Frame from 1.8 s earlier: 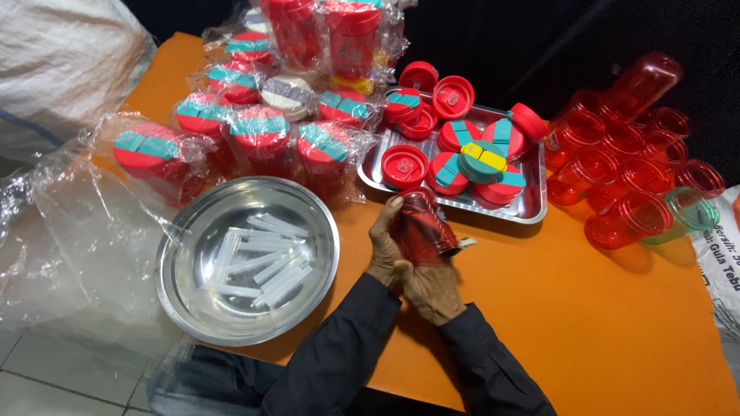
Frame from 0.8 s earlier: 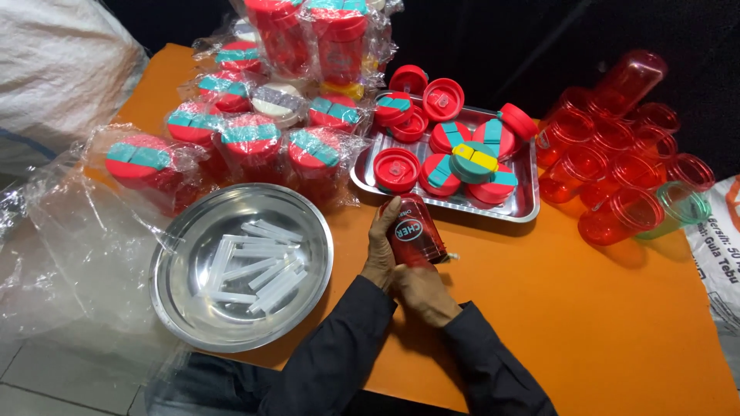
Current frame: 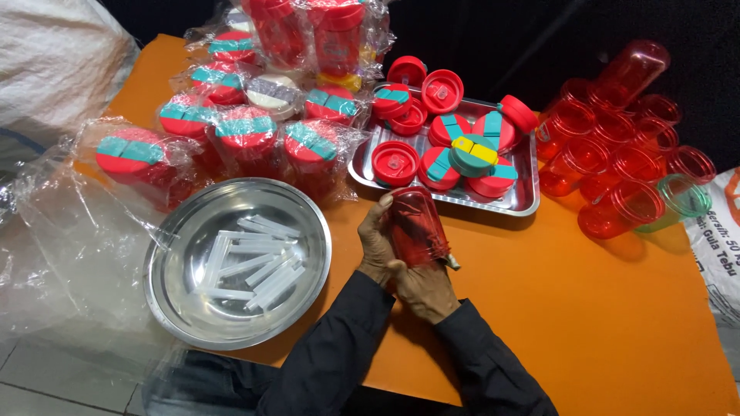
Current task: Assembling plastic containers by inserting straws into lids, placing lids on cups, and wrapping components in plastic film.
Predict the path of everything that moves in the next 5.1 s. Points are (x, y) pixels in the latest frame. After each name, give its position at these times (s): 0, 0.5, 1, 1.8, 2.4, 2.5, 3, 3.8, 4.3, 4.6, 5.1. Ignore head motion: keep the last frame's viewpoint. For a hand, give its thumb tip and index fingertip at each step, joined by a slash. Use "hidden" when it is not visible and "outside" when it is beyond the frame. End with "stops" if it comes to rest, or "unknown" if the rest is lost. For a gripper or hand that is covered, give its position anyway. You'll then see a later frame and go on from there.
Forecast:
red translucent plastic cup: (416, 228) (413, 222) (411, 223) (415, 224) (409, 218) (415, 223) (405, 222) (398, 219) (410, 222) (403, 235) (421, 234)
green patterned cloth: (437, 252) (437, 246) (431, 248) (435, 250) (434, 246) (437, 254) (428, 254) (392, 281) (463, 222) (418, 214) (445, 196)
left hand: (390, 194)/(408, 190) (389, 194)/(406, 192) (383, 190)/(406, 191) (402, 196)/(406, 194) (393, 190)/(401, 186) (411, 196)/(412, 190) (397, 195)/(403, 190) (386, 196)/(401, 189) (394, 200)/(408, 195) (397, 205)/(416, 204) (414, 210)/(424, 204)
right hand: (370, 265)/(383, 224) (373, 264)/(385, 219) (381, 253)/(383, 245) (373, 264)/(393, 229) (373, 258)/(381, 241) (369, 253)/(381, 231) (387, 268)/(394, 262) (406, 286)/(395, 266) (465, 244)/(461, 210) (422, 237)/(410, 211) (443, 229)/(433, 202)

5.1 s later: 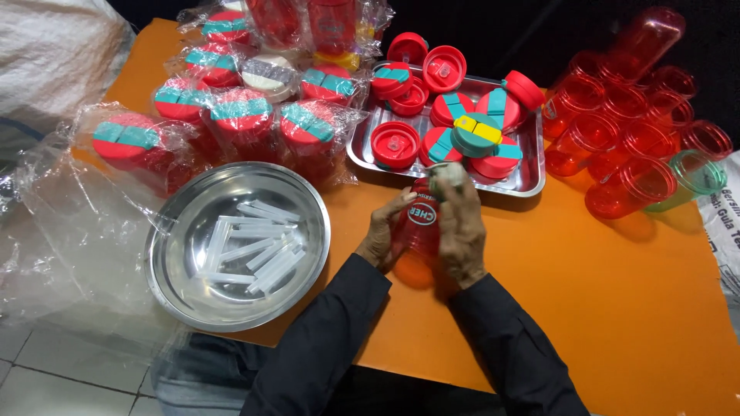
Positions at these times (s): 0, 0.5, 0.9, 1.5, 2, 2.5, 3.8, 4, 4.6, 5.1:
red translucent plastic cup: (422, 218) (420, 213) (415, 217) (415, 213) (412, 209) (413, 207) (420, 213) (407, 205) (408, 207) (405, 211)
green patterned cloth: (445, 179) (438, 181) (414, 193) (421, 203) (419, 202) (417, 190) (442, 178) (421, 203) (431, 199) (423, 198)
left hand: (414, 194)/(425, 188) (410, 191)/(422, 187) (412, 196)/(423, 194) (402, 186)/(421, 184) (407, 189)/(415, 186) (407, 190)/(413, 184) (418, 195)/(427, 190) (400, 186)/(407, 186) (404, 190)/(413, 183) (413, 192)/(415, 183)
right hand: (443, 212)/(433, 185) (442, 211)/(442, 177) (422, 229)/(430, 183) (436, 243)/(437, 187) (432, 245)/(435, 191) (425, 248)/(437, 190) (437, 228)/(453, 178) (411, 255)/(429, 200) (411, 250)/(435, 197) (408, 251)/(426, 198)

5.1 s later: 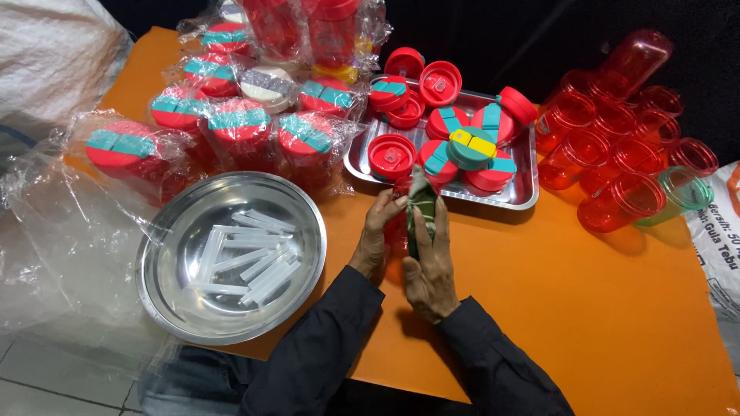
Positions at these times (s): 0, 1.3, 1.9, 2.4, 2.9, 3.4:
red translucent plastic cup: (400, 220) (422, 228) (441, 239) (401, 213) (389, 201) (437, 218)
green patterned cloth: (421, 206) (456, 184) (425, 190) (424, 261) (439, 245) (439, 245)
left hand: (408, 200)/(410, 191) (431, 217)/(433, 201) (454, 261)/(445, 205) (391, 204)/(396, 182) (367, 183)/(383, 170) (398, 194)/(424, 196)
right hand: (403, 259)/(421, 207) (443, 234)/(454, 188) (490, 205)/(429, 199) (420, 221)/(409, 257) (399, 237)/(440, 186) (414, 234)/(479, 186)

